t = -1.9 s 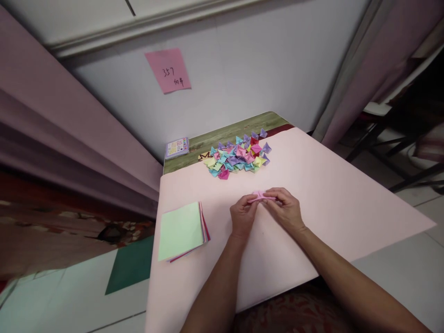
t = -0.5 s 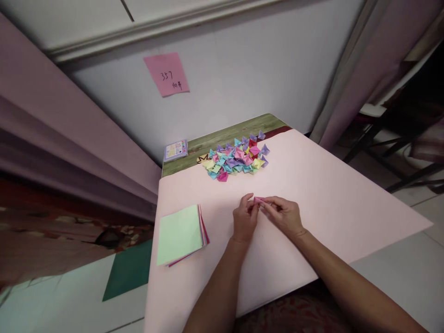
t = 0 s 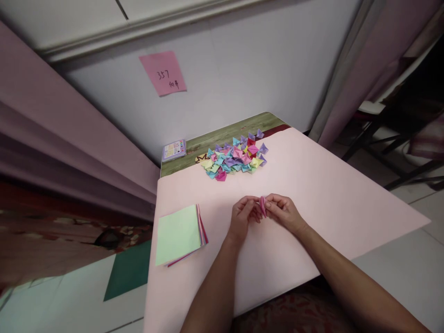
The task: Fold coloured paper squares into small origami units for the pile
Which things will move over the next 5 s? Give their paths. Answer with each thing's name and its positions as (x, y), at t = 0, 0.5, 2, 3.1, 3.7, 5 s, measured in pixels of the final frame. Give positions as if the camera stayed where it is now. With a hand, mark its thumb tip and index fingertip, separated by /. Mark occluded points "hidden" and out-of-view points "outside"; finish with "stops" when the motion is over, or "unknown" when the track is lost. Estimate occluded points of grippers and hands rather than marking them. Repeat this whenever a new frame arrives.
pink origami piece: (262, 205) (264, 208) (257, 199) (256, 197) (255, 199) (252, 198)
left hand: (254, 200)/(260, 202) (264, 210)/(265, 213) (263, 205)/(261, 202) (253, 199)/(250, 200) (254, 200)/(253, 202) (250, 198)/(246, 195)
right hand: (266, 204)/(264, 208) (266, 203)/(270, 211) (262, 201)/(262, 198) (267, 195)/(263, 188) (263, 200)/(262, 196) (257, 212)/(258, 202)

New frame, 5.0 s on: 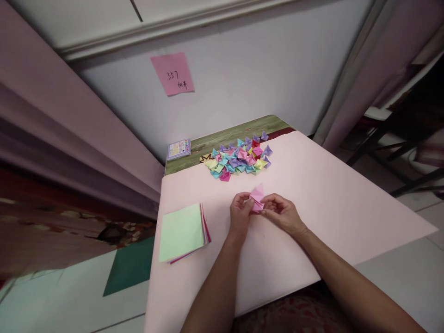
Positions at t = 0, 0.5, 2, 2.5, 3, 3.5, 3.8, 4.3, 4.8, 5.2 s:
pink origami piece: (257, 199) (257, 197) (261, 198) (264, 209) (262, 201) (262, 201) (261, 202) (261, 202) (262, 204) (264, 209)
left hand: (254, 199)/(250, 195) (257, 201)/(250, 195) (262, 203)/(258, 200) (263, 206)/(261, 209) (261, 206)/(253, 195) (263, 207)/(258, 203) (260, 204)/(259, 204) (261, 206)/(258, 200) (264, 207)/(262, 207) (262, 203)/(263, 207)
right hand: (262, 213)/(262, 203) (265, 206)/(267, 207) (264, 206)/(267, 192) (266, 207)/(264, 204) (267, 204)/(269, 195) (268, 205)/(268, 204) (269, 204)/(266, 204) (264, 205)/(263, 201) (265, 206)/(263, 206) (266, 204)/(267, 208)

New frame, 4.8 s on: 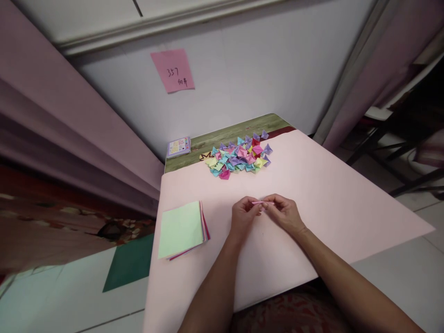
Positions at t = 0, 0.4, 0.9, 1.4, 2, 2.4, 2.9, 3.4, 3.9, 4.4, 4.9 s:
left hand: (263, 205)/(261, 205) (261, 201)/(262, 206) (264, 204)/(260, 207) (265, 211)/(263, 199) (262, 204)/(260, 205) (261, 204)/(263, 204) (264, 205)/(262, 202) (260, 205)/(263, 206) (250, 199)/(254, 199) (258, 205)/(259, 203) (257, 207)/(259, 208)
right hand: (264, 205)/(263, 204) (266, 202)/(266, 206) (268, 201)/(263, 197) (264, 205)/(263, 208) (265, 203)/(266, 205) (269, 202)/(265, 204) (265, 205)/(262, 199) (265, 203)/(261, 204) (270, 198)/(267, 190) (267, 201)/(265, 197) (265, 202)/(262, 198)

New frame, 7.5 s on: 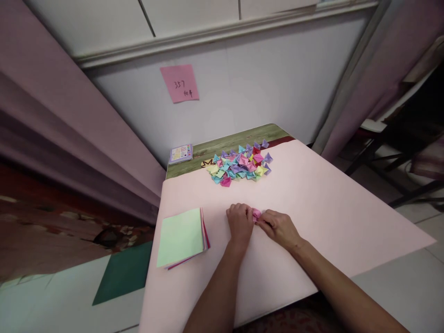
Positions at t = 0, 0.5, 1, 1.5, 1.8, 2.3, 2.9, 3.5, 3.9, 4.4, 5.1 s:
pink origami piece: (256, 215) (259, 188) (263, 169) (267, 171) (267, 171) (267, 171) hidden hidden hidden hidden hidden
light green paper square: (180, 238) (180, 238) (180, 238) (180, 238) (184, 236) (216, 229) (260, 219) (251, 214) (246, 209) (299, 229) (306, 237)
pale yellow paper square: hidden hidden hidden hidden hidden hidden hidden (275, 226) (266, 232) (285, 282) (277, 312)
left hand: (250, 209)/(251, 214) (242, 205)/(247, 205) (241, 205)/(247, 207) (259, 222)/(259, 210) (206, 232)/(190, 233) unknown
right hand: (259, 220)/(260, 225) (264, 195)/(264, 197) (266, 168)/(265, 173) (279, 195)/(276, 197) (279, 197)/(278, 197) (280, 197)/(278, 196) (272, 220)/(267, 192) (275, 208)/(265, 198) (273, 221)/(268, 198) (306, 226)/(298, 216) (317, 235)/(314, 226)

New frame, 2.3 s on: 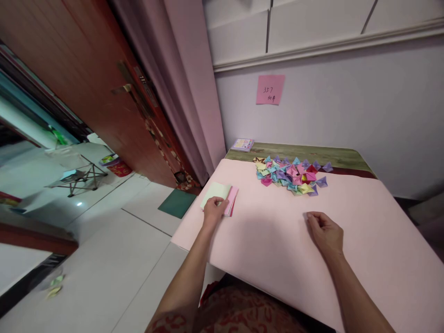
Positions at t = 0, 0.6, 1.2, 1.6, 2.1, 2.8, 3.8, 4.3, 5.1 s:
light green paper square: (242, 202) (278, 215) (273, 209) (270, 197) (304, 233) (304, 235) (287, 242) (281, 229) (292, 237)
pale yellow paper square: hidden hidden (285, 224) (276, 221) (267, 225) (254, 225) stops
right hand: (309, 216)/(309, 216) (288, 225)/(299, 203) (297, 219)/(293, 208) (289, 226)/(296, 207) (314, 239)/(313, 231) (319, 249)/(320, 241) (309, 236)/(305, 233) (298, 233)/(297, 232) (307, 235)/(310, 234)

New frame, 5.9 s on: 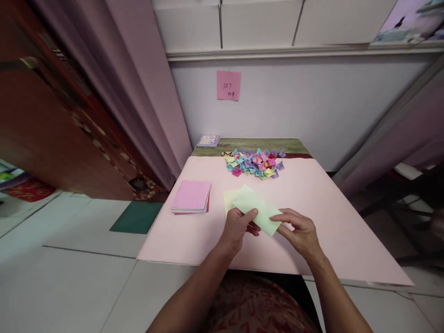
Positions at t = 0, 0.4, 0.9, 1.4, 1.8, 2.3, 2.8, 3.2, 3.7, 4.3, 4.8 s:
light green paper square: (257, 208) (255, 202) (254, 206) (259, 208) (264, 208) (265, 213) (264, 212) (263, 210) (262, 208) (264, 211) (265, 213)
left hand: (259, 208)/(260, 214) (267, 212)/(267, 212) (266, 214)/(265, 214) (254, 203)/(254, 204) (262, 214)/(260, 213) (263, 216)/(261, 217) (266, 217)/(263, 218) (261, 214)/(260, 215) (259, 213)/(260, 217) (260, 222)/(261, 210) (255, 225)/(259, 221)
right hand: (274, 224)/(271, 219) (274, 214)/(277, 217) (268, 213)/(269, 215) (267, 213)/(267, 215) (269, 215)/(273, 207) (267, 218)/(270, 209) (265, 219)/(272, 217) (262, 221)/(265, 214) (263, 220)/(260, 217) (262, 220)/(259, 222) (260, 223)/(260, 225)

